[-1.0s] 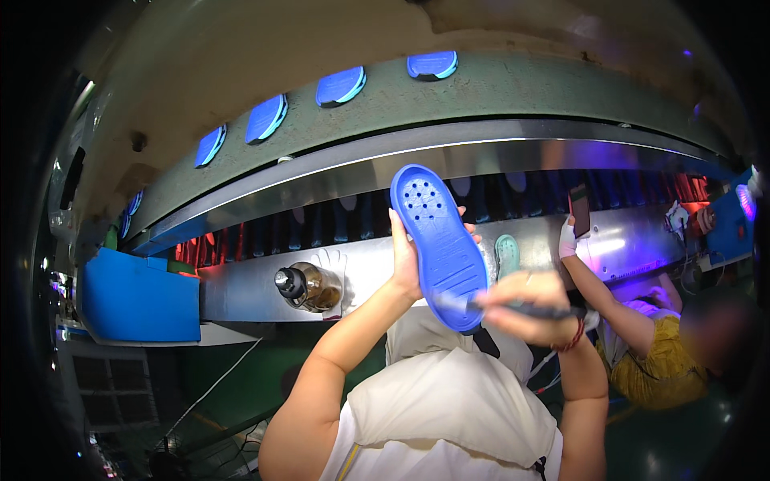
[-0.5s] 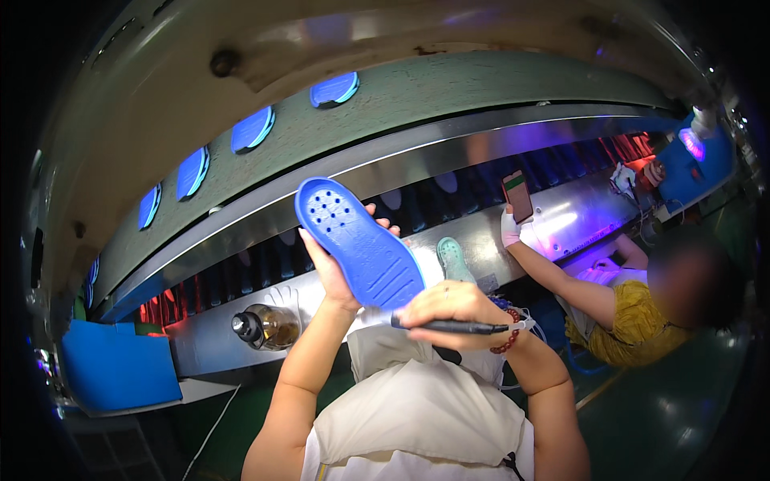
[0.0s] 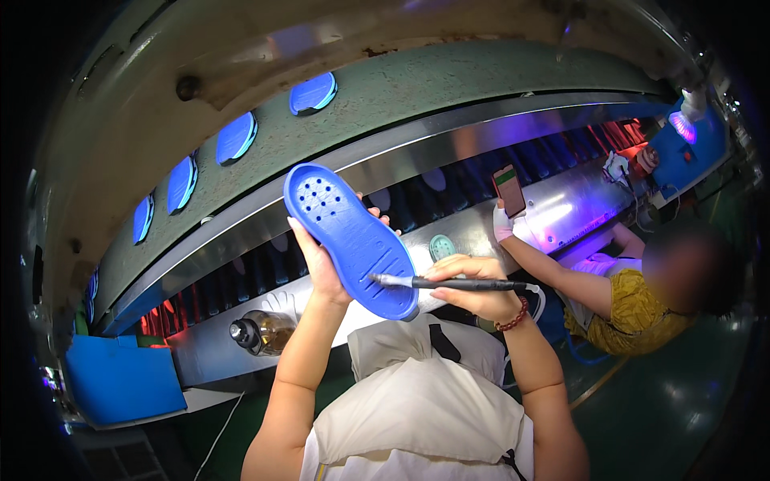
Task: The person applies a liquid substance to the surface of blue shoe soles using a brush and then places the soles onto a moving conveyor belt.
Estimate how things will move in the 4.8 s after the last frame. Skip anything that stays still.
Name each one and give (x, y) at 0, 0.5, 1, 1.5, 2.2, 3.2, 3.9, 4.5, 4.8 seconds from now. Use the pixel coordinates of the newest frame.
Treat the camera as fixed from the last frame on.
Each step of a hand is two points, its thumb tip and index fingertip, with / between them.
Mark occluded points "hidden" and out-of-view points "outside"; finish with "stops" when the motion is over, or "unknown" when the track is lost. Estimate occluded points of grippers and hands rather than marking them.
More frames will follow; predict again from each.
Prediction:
blue shoe sole: (353, 240) (377, 198) (379, 191) (429, 246) (407, 276) (401, 265) (361, 65) (361, 79) (361, 79)
black-handled brush: (448, 284) (449, 265) (452, 270) (462, 290) (479, 291) (425, 286) (504, 257) (480, 284) (475, 260)
left hand: (286, 221)/(359, 198) (332, 222)/(388, 194) (340, 214)/(381, 195) (392, 227)/(422, 231) (387, 257)/(407, 260) (386, 257)/(405, 255) (311, 93)/(370, 80) (365, 340)/(360, 322) (348, 344)/(340, 324)
right hand: (434, 309)/(425, 293) (447, 275)/(441, 262) (444, 294)/(436, 280) (455, 317)/(444, 305) (476, 304)/(464, 292) (414, 282)/(418, 263) (532, 259)/(517, 254) (493, 279)/(489, 281) (489, 260)/(480, 262)

